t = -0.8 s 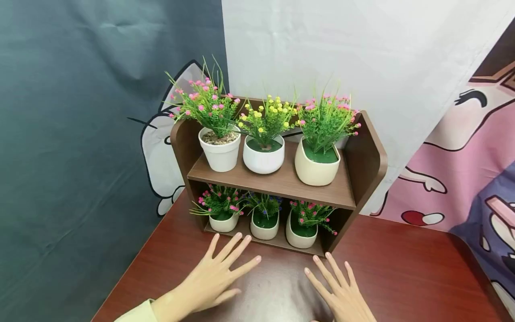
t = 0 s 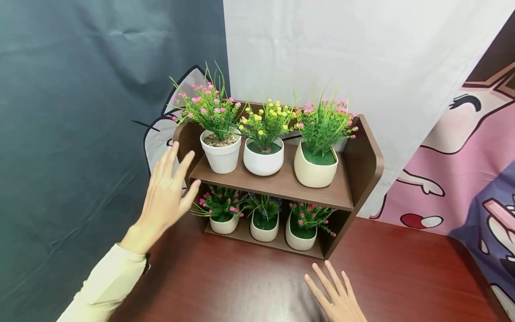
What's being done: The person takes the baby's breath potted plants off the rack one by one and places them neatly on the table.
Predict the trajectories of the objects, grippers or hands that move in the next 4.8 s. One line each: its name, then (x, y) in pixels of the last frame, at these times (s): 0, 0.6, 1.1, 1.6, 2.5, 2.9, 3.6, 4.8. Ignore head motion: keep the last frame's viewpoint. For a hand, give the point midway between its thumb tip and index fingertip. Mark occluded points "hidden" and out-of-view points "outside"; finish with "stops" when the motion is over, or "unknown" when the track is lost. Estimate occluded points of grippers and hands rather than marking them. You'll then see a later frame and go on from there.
pink flower plant in tapered white pot with pebbles: (220, 137) (220, 137) (220, 137) (220, 137) (220, 137) (220, 134) (208, 187) (351, 278)
left hand: (193, 168) (187, 134) (185, 129) stops
right hand: (307, 305) (310, 308) (305, 300) (268, 245) (228, 152) (224, 146) (219, 201) (350, 293)

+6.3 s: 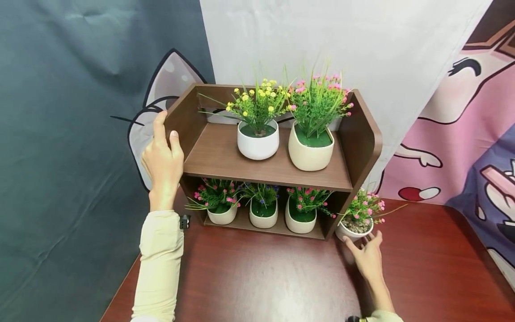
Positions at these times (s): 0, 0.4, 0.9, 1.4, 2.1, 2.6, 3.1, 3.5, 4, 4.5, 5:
yellow flower plant in round white pot: (258, 124) (258, 124) (258, 124) (258, 124) (257, 125) (254, 134) (248, 146) (247, 155) (254, 171) (279, 208) (328, 263)
right hand: (364, 234) (377, 248) (306, 187) (264, 143) (259, 132) (257, 142) (252, 157) (251, 164) (258, 181) (283, 221) (330, 269)

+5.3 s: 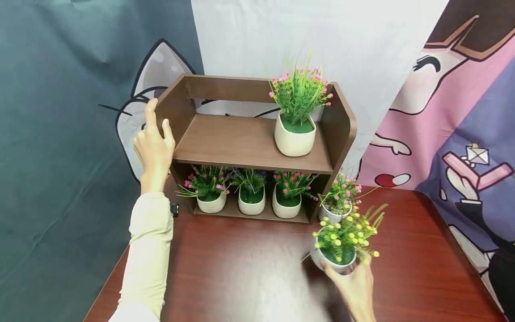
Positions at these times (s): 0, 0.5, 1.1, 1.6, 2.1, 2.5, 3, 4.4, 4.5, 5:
yellow flower plant in round white pot: (340, 246) (375, 231) (381, 217) (369, 207) stops
right hand: (340, 256) (374, 242) (383, 228) (372, 216) (391, 221) (358, 201) (309, 162) (297, 134) (298, 135) (297, 142)

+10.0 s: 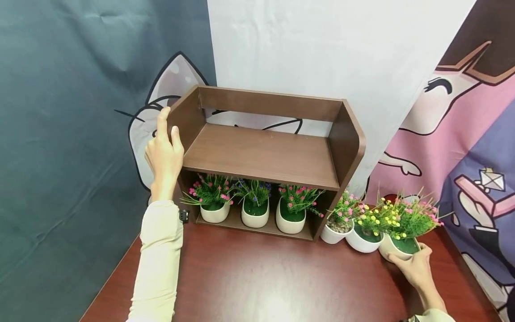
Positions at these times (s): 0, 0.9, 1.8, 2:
right hand: (405, 251) (407, 252) (373, 272) unknown

